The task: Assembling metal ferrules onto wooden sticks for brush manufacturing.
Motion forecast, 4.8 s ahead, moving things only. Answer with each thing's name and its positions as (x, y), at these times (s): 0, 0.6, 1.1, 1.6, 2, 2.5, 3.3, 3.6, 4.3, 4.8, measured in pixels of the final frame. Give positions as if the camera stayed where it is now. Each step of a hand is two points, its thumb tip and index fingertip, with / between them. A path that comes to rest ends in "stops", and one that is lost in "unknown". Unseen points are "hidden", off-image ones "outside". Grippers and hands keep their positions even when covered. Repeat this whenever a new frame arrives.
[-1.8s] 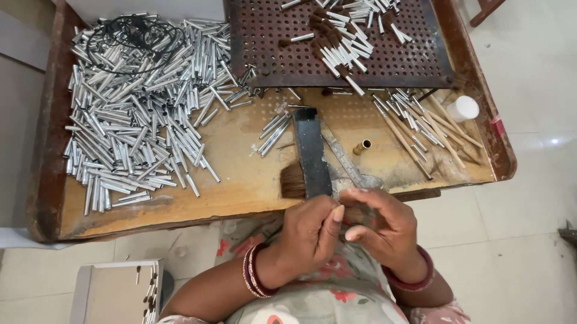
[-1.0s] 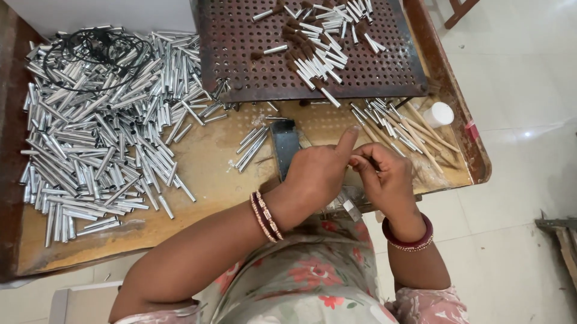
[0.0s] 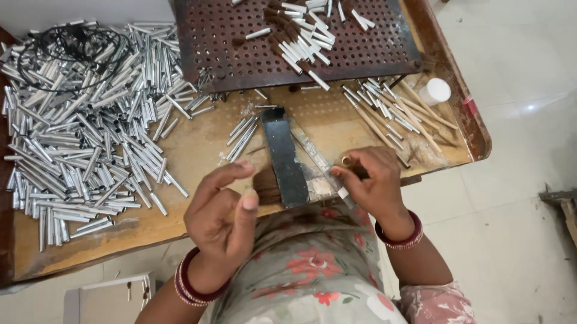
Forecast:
small brass cup: (348, 163) (349, 160) (347, 161) (335, 167) stops
silver metal ferrule: hidden hidden hidden hidden hidden hidden hidden (337, 222) (325, 215) (318, 220)
tuft of brown bristles: (346, 160) (351, 156) (348, 156) (351, 162) (344, 199) (332, 206) (353, 198) (347, 204) (336, 215) (330, 220)
left hand: (254, 192)/(248, 199) (227, 176)/(227, 173) (229, 173)/(226, 170) (281, 191)/(274, 179) (335, 203)/(335, 201) (326, 209)/(327, 215) (202, 140)/(207, 119) (332, 225)/(336, 219) (314, 216)/(311, 207) (309, 221)/(307, 215)
right hand: (335, 166)/(347, 156) (336, 167)/(349, 156) (334, 168)/(348, 154) (355, 161)/(358, 158) (361, 200)/(356, 193) (329, 207)/(338, 200) (363, 196)/(364, 188) (355, 203)/(353, 198) (345, 213)/(344, 207) (330, 255)/(334, 203)

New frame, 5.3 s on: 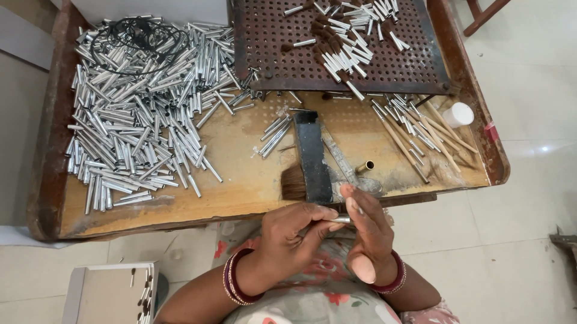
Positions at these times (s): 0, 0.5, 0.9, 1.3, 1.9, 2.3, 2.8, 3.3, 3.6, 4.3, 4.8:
silver metal ferrule: (339, 219) (324, 212) (297, 185) (296, 183) (339, 215) (343, 230) (345, 236) (385, 230) (379, 228) (375, 221) (342, 220)
metal-tipped wooden stick: (400, 144) (400, 144) (385, 151) (341, 204) (401, 142) stops
tuft of brown bristles: hidden hidden hidden hidden hidden (331, 222) (349, 222) (365, 222) (369, 215) (366, 208) (339, 212)
left hand: (330, 223)/(329, 214) (324, 218)/(326, 206) (296, 189)/(296, 182) (292, 185)/(294, 177) (334, 216)/(337, 206) (328, 223)/(332, 217) (333, 228)/(333, 225) (351, 243)/(346, 227) (346, 251)/(337, 237) (354, 237)/(344, 228) (339, 224)/(335, 219)
right hand: (370, 274)/(361, 199) (344, 219)/(343, 204) (387, 163)/(394, 157) (358, 209)/(366, 205) (363, 210)/(368, 192) (344, 236)/(349, 224) (343, 239)/(350, 231) (368, 236)/(380, 226) (383, 229)/(381, 223) (376, 226)/(378, 221) (345, 236)/(348, 222)

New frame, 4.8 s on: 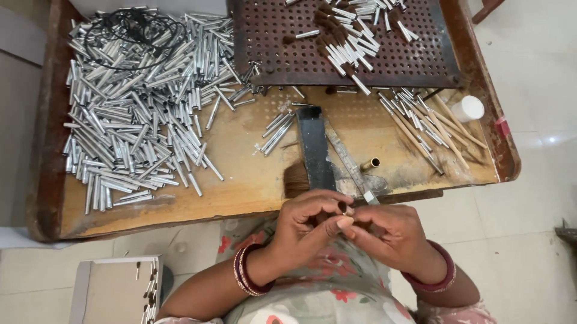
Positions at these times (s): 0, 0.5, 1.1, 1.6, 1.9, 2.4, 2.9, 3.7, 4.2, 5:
small brass cup: (371, 164) (371, 164) (371, 164) (371, 164) (371, 164) (371, 164) (371, 164) (371, 164) (382, 165) (384, 158)
tuft of brown bristles: hidden hidden hidden (305, 191) (324, 189) (337, 210) (388, 158) (382, 162) (378, 164) (383, 158)
left hand: (342, 218)/(338, 213) (301, 200)/(303, 171) (258, 192)/(237, 166) (298, 199)/(294, 187) (297, 199)/(290, 182) (333, 213)/(331, 217) (360, 260)/(362, 221) (362, 174)/(376, 124) (296, 173)/(287, 184) (283, 161)/(274, 154)
right hand: (348, 230)/(352, 216) (341, 170)/(347, 154) (300, 197)/(303, 188) (307, 187)/(314, 186) (332, 189)/(336, 184) (335, 228)/(339, 202) (397, 155)/(396, 154) (359, 200)/(380, 152) (360, 172)/(375, 162) (364, 162)/(379, 152)

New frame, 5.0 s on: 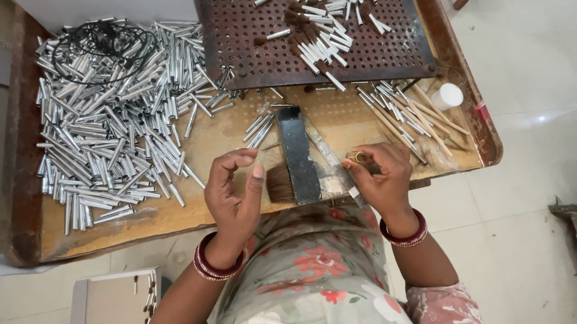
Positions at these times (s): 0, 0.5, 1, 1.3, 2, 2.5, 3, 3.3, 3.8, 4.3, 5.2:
small brass cup: (360, 157) (352, 157) (346, 156) stops
silver metal ferrule: hidden hidden hidden hidden hidden hidden (324, 193) (336, 207) (332, 211) (328, 212) (329, 184)
tuft of brown bristles: (361, 157) (355, 154) (360, 171) (349, 195) (336, 200) (360, 191) (349, 198) (350, 208) (341, 213) (341, 212) hidden
left hand: (258, 169)/(249, 163) (256, 172)/(247, 166) (300, 186)/(292, 170) (338, 198)/(339, 197) (322, 199)/(317, 193) (207, 114)/(203, 100) (302, 201)/(312, 185) (317, 210)/(324, 199) (318, 214)/(320, 204) (319, 214)/(316, 206) (240, 173)/(250, 162)
right hand: (342, 162)/(357, 151) (348, 161)/(358, 147) (381, 167)/(376, 166) (366, 197)/(362, 192) (348, 191)/(350, 193) (366, 191)/(371, 183) (362, 195)/(354, 192) (365, 207)/(356, 201) (341, 209)/(346, 203) (347, 214)/(351, 200) (338, 189)/(338, 180)

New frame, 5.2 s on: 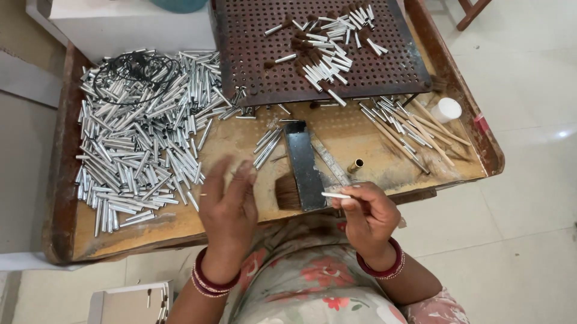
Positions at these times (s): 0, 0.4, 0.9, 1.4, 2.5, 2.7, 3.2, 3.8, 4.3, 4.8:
silver metal ferrule: (336, 195) (292, 197) (273, 182) (280, 189) (330, 233) (330, 236) (334, 236) (378, 229) (374, 229) (329, 215)
metal-tipped wooden stick: (395, 141) (395, 141) (373, 160) (328, 208) (379, 142) stops
tuft of brown bristles: hidden hidden hidden hidden hidden hidden (330, 226) (367, 216) (363, 216) (324, 208)
left hand: (254, 185)/(263, 174) (300, 206)/(296, 197) (274, 188)/(274, 182) (282, 193)/(282, 187) (317, 223)/(319, 221) (311, 221)/(316, 225) (331, 236)/(328, 238) (349, 253)/(339, 246) (348, 245)/(338, 234) (328, 219)/(331, 214)
right hand: (345, 199)/(345, 192) (350, 168)/(354, 161) (376, 167)/(384, 163) (338, 215)/(342, 207) (334, 241)/(336, 226) (335, 244)/(339, 231) (330, 239)/(337, 234) (381, 229)/(381, 226) (378, 233)/(375, 227) (336, 225)/(333, 209)

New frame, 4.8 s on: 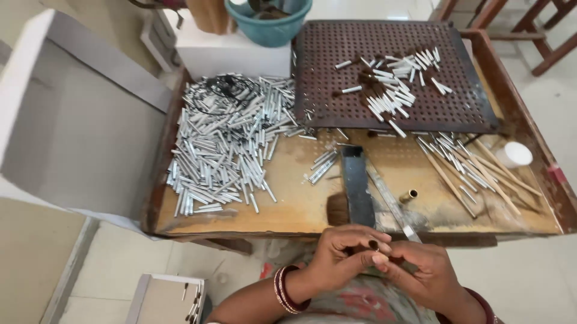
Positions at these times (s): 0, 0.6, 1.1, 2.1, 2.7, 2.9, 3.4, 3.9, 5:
small brass cup: (408, 195) (408, 195) (408, 195) (408, 195) (408, 195) (408, 195) (408, 195) (408, 195) (419, 208)
tuft of brown bristles: hidden hidden hidden (349, 235) (377, 251) (376, 255) (387, 261) (420, 211) (414, 209)
left hand: (378, 255)/(381, 250) (333, 212)/(326, 190) (352, 241)/(332, 193) (339, 240)/(339, 229) (374, 251)/(370, 253) (375, 255)/(371, 258) (385, 259)/(383, 262) (405, 289)/(408, 240) (367, 214)/(364, 200)
right hand: (381, 264)/(381, 248) (384, 195)/(390, 177) (361, 251)/(365, 238) (358, 235)/(363, 232) (370, 266)/(381, 241) (375, 260)/(381, 252) (384, 283)/(390, 256) (430, 211)/(428, 210) (404, 216)/(415, 199)

